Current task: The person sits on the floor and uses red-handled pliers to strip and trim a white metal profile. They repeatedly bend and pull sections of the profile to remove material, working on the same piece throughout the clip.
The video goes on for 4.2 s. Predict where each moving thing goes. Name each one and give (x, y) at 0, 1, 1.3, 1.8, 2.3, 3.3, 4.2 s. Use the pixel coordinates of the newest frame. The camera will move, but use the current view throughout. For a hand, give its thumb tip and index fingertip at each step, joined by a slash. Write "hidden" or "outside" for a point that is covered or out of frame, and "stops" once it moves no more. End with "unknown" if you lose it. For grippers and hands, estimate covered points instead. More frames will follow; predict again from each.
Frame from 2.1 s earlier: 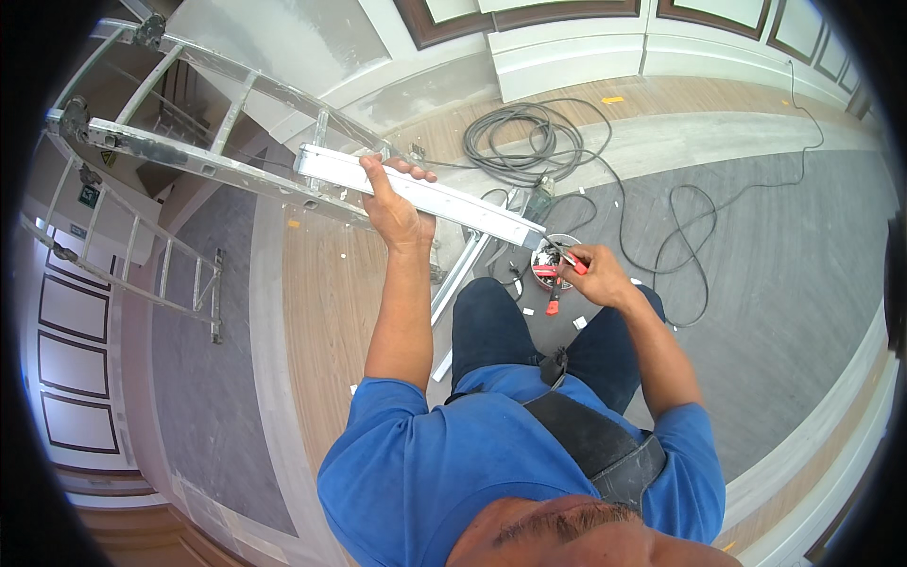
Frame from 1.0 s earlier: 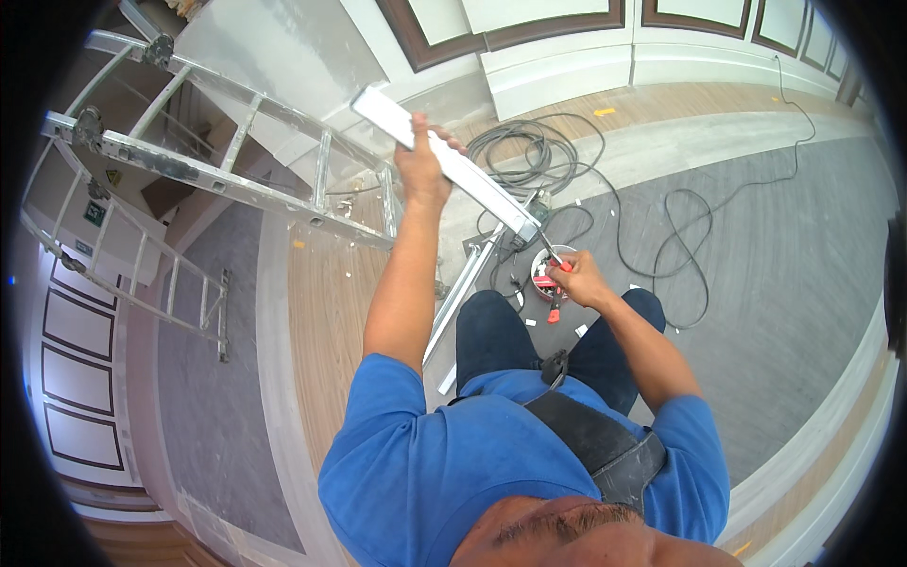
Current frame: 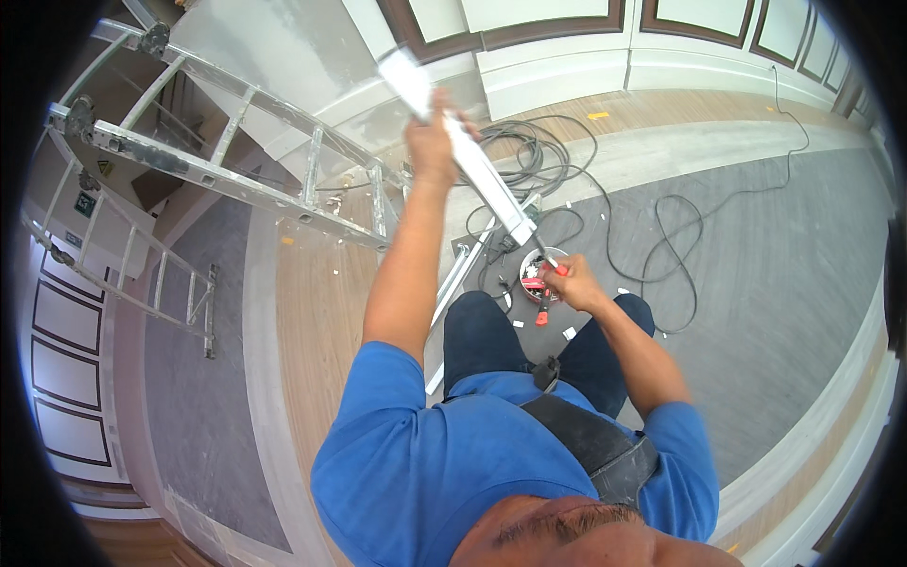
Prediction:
white metal profile: (459, 145) (523, 156) (474, 148) (529, 135) (602, 211) (491, 185) (435, 186)
red-handled pliers: (553, 262) (548, 268) (572, 259) (561, 266) (561, 262) (571, 252) (567, 321)
left hand: (450, 109)/(460, 114) (540, 168)/(541, 153) (462, 120)/(473, 129) (536, 127)/(539, 128) (620, 185)/(616, 166) (445, 139)/(462, 149) (388, 163)/(405, 164)
right hand: (540, 273)/(544, 280) (548, 278)/(560, 288) (554, 267)/(558, 278) (550, 269)/(556, 281) (554, 275)/(561, 284) (559, 266)/(564, 272) (559, 311)/(549, 312)

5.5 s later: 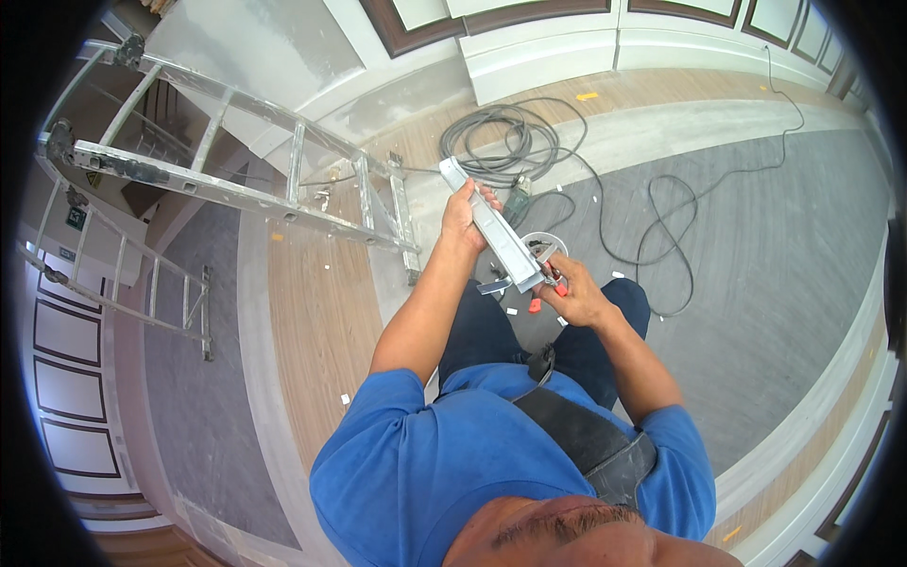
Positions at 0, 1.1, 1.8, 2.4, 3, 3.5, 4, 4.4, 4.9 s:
white metal profile: (490, 224) (496, 228) (487, 232) (444, 196) (504, 217) (520, 236) (435, 193) (446, 200) (466, 216)
red-handled pliers: (556, 281) (557, 283) (557, 292) (560, 281) (544, 286) (537, 308) (544, 305) (542, 311) (540, 287)
left hand: (468, 176)/(481, 182) (473, 188)/(482, 196) (467, 191)/(473, 198) (427, 160)/(431, 149) (532, 216)/(521, 194) (539, 231)/(530, 217) (392, 173)/(423, 154) (443, 163)/(431, 170) (495, 203)/(488, 210)
right hand: (538, 290)/(536, 270) (540, 284)/(543, 279) (543, 298)/(546, 296) (547, 289)/(549, 282) (527, 279)/(529, 290) (518, 292)/(526, 305) (529, 295)/(529, 303) (524, 299)/(524, 299) (524, 288)/(531, 295)

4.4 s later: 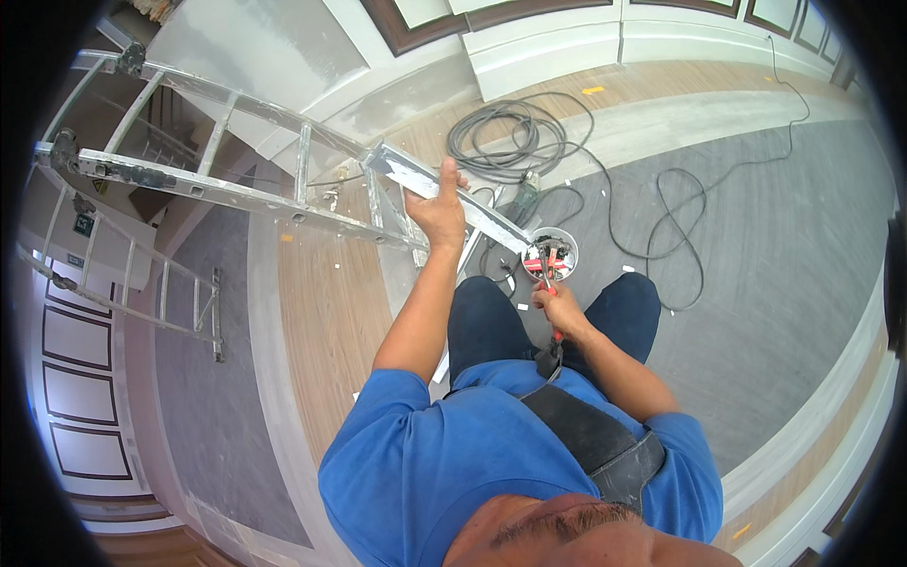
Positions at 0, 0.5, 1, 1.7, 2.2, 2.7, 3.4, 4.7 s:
white metal profile: (453, 197) (474, 213) (477, 225) (482, 223) (458, 204) (440, 208) (454, 206) (458, 202)
red-handled pliers: (553, 306) (550, 282) (542, 272) (533, 266) (538, 273) (556, 296) stops
left hand: (449, 160)/(438, 167) (502, 199)/(496, 206) (507, 211)/(498, 214) (505, 211)/(496, 214) (481, 191)/(474, 194) (387, 175)/(397, 180) (405, 170)/(418, 175) (407, 164)/(418, 168)
right hand: (534, 294)/(534, 294) (534, 283)/(541, 291) (531, 273)/(542, 276) (526, 273)/(535, 283) (530, 278)/(536, 282) (553, 282)/(542, 285) (552, 292)/(539, 287) (549, 301)/(546, 315)

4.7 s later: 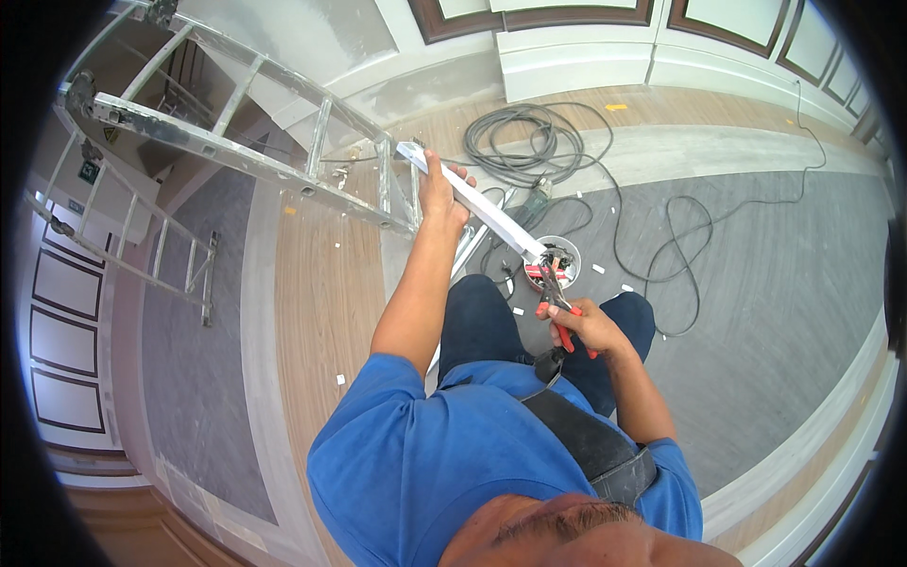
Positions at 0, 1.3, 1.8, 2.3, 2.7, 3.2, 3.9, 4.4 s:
white metal profile: (472, 198) (474, 200) (472, 200) (476, 202) (479, 199) (483, 181) (513, 190) (453, 183)
red-handled pliers: (560, 305) (555, 315) (555, 307) (557, 303) (556, 300) (553, 289) (544, 290) (552, 298)
left hand: (427, 153)/(436, 158) (435, 151)/(439, 155) (453, 150)/(444, 158) (464, 151)/(452, 156) (473, 150)/(457, 156) (493, 155)/(458, 144) (528, 181)/(493, 159) (390, 154)/(419, 148)
right hand: (550, 309)/(544, 323) (538, 308)/(536, 327) (539, 315)/(551, 326) (544, 304)/(557, 310) (544, 302)/(561, 313) (541, 285)/(554, 300) (528, 280)/(545, 304) (539, 288)/(532, 301)

